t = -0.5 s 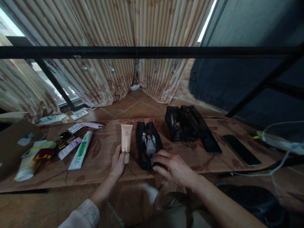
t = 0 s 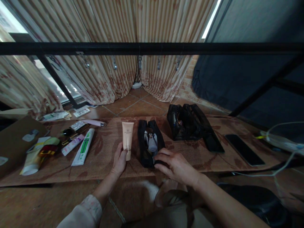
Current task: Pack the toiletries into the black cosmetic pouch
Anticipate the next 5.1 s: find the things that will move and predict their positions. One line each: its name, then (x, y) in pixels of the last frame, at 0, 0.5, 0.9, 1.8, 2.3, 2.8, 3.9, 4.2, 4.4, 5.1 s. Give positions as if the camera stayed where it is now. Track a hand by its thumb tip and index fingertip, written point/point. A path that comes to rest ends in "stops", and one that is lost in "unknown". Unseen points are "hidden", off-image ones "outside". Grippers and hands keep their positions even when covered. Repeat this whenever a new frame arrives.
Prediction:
left hand: (127, 149)/(128, 145) (127, 149)/(128, 144) (127, 149)/(128, 144) (133, 152)/(130, 144) (131, 150)/(127, 148) (131, 149)/(127, 148) (131, 147)/(128, 147) stops

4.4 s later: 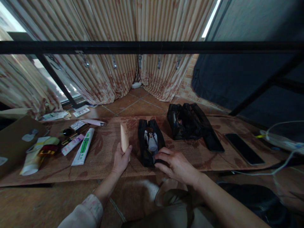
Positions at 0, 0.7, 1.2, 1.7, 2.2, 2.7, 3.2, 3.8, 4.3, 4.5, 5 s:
left hand: (131, 147)/(127, 147) (130, 146)/(127, 147) (128, 145)/(127, 145) (124, 145)/(126, 145) (122, 144)/(125, 146) (122, 145)/(125, 145) (123, 148)/(125, 145) (124, 150)/(126, 146) (126, 151)/(127, 146) (127, 152)/(127, 146) (128, 152)/(128, 145)
right hand: (157, 166)/(154, 162) (156, 165)/(153, 162) (156, 165)/(152, 161) (161, 158)/(157, 154) (163, 156)/(159, 153) stops

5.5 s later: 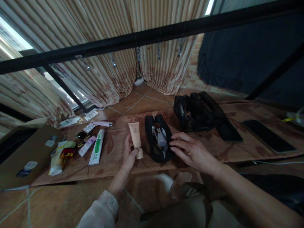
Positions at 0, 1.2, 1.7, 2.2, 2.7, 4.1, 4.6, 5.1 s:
beige cosmetic tube: (136, 139) (137, 140) (137, 141) (137, 141) (136, 140) hidden (130, 141) (130, 142)
left hand: (138, 150)/(131, 135) (139, 149)/(141, 143) stops

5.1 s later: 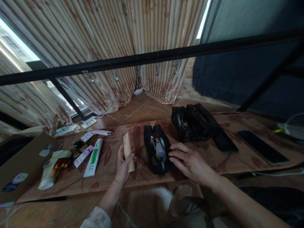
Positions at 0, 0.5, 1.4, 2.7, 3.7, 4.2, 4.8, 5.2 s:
beige cosmetic tube: (128, 152) (129, 153) (128, 154) (133, 143) (136, 139) stops
left hand: (133, 154)/(124, 145) (133, 154)/(127, 145) (130, 155)/(131, 152) (144, 151)/(138, 146) stops

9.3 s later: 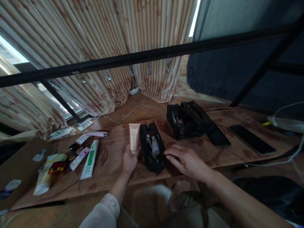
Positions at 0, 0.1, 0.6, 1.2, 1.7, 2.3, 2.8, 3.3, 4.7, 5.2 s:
right hand: (168, 157)/(164, 157) (168, 157)/(164, 157) (168, 157)/(163, 157) (168, 157)/(164, 157) (168, 157)/(164, 157) (168, 157)/(163, 157) (168, 158)/(163, 157) (168, 158)/(163, 158) (168, 156)/(162, 154) (168, 156)/(162, 148)

